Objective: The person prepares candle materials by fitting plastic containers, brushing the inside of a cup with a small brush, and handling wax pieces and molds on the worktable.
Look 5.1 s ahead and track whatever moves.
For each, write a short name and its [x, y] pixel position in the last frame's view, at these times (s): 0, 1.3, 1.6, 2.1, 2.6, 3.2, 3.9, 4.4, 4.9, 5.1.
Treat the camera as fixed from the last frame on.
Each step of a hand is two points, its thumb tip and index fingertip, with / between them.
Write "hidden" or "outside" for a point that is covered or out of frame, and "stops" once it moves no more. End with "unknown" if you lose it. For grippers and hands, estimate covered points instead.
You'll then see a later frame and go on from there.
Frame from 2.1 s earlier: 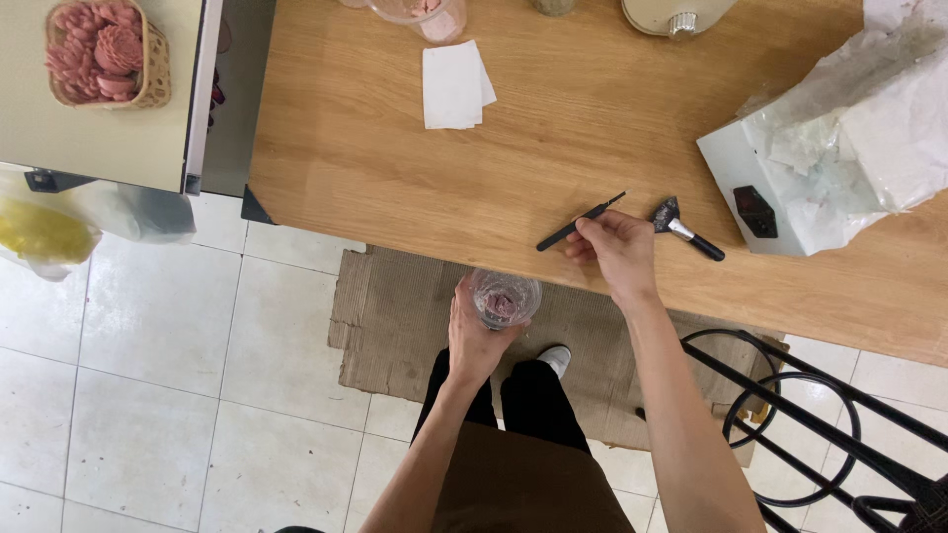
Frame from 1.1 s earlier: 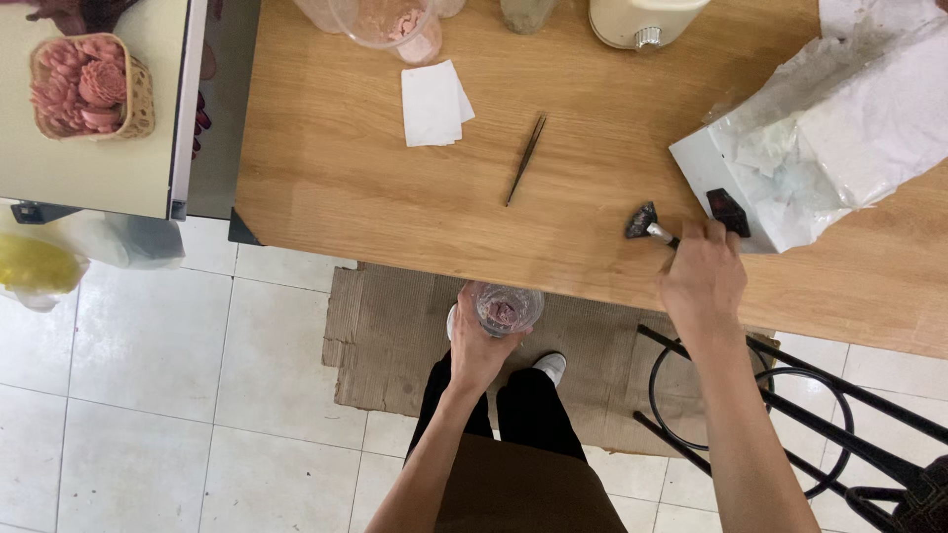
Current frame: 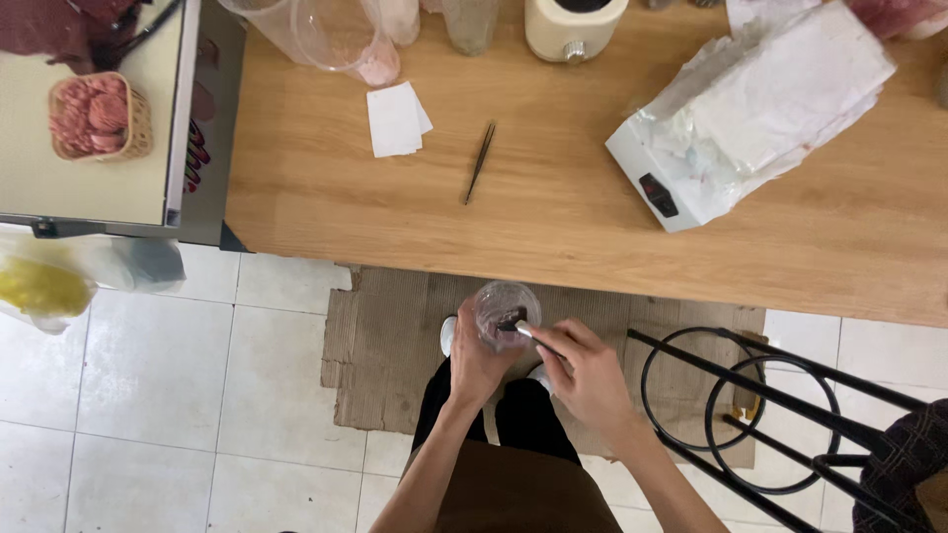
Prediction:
small black brush with silver band: [532, 332] [561, 32] outside outside outside hidden hidden hidden hidden hidden
clear plastic cup with purple wax bits: [507, 314] [514, 56] [517, 12] outside outside outside [261, 23] [295, 1] stops
gray box appliance covered with white paper: [748, 118] [748, 118] [748, 118] [748, 118] [748, 118] [748, 118] [748, 118] [748, 118] [736, 120] [732, 131]
left hand: [524, 346]/[482, 294] [533, 110]/[476, 2] [532, 61]/outside outside outside outside [310, 32]/[198, 17] [406, 61]/[376, 39] [726, 21]/[696, 32] [700, 34]/[690, 87]
right hand: [541, 355]/[528, 332] [593, 57]/[596, 53] [616, 12]/[617, 16] outside outside outside [600, 47]/[605, 53] [807, 76]/[823, 88] [806, 24]/outside [807, 20]/outside

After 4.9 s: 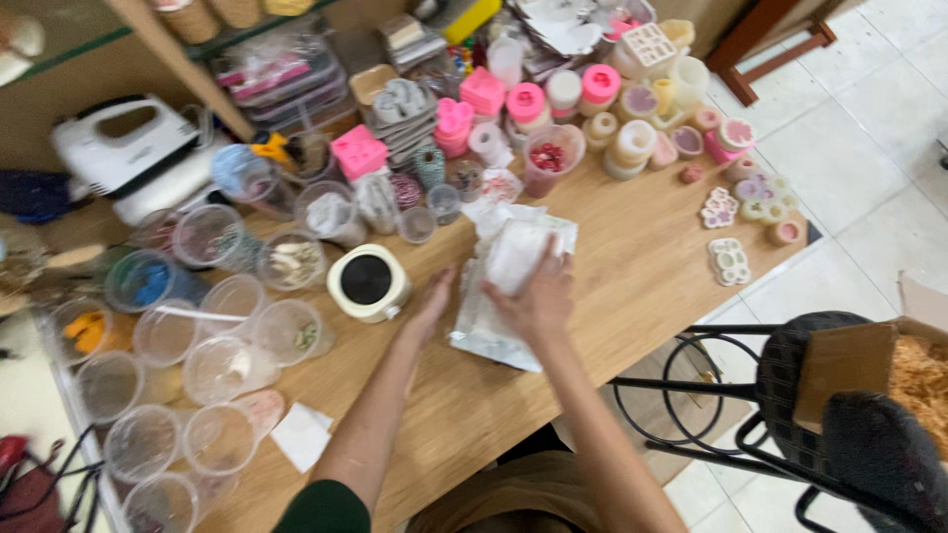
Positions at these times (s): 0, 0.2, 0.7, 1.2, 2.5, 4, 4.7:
black tweezers: [378, 427] [378, 427] [378, 427] [378, 427] [375, 374] hidden hidden
gray box appliance covered with white paper: [511, 289] [520, 288] [585, 268] [626, 239] [642, 207] stops
left hand: [455, 265]/[446, 262] [447, 271]/[470, 287] [523, 270]/[544, 284] [580, 262]/[578, 266] [289, 503]/[293, 498] [307, 311]/[302, 308] [188, 402]/[248, 331]
right hand: [488, 291]/[560, 239] [486, 292]/[552, 222] [572, 286]/[617, 196] [629, 252]/[647, 171] [375, 383]/[376, 384] [336, 128]/[326, 112] [287, 426]/[235, 384]

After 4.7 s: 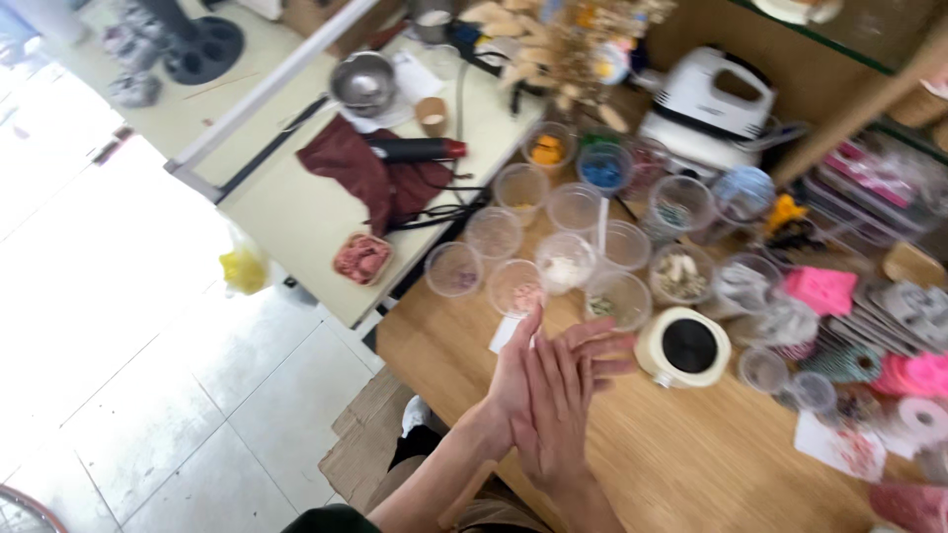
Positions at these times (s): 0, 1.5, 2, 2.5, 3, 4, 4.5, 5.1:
brown paper cup with white wax: [431, 116] [392, 119] [642, 367] [751, 437] [730, 432] [721, 409] [747, 473] [866, 529]
left hand: [529, 309]/[599, 325] [408, 149]/[405, 86] [629, 410]/[647, 314] [714, 397]/[725, 385] [690, 388]/[691, 383] [558, 329]/[571, 309] [512, 367]/[516, 357] [615, 422]/[611, 389]
right hand: [537, 398]/[560, 344] [465, 328]/[481, 312] [650, 397]/[672, 352] [699, 447]/[760, 398] [683, 436]/[726, 391] [706, 418]/[730, 390] [729, 481]/[756, 457] [846, 523]/[867, 523]

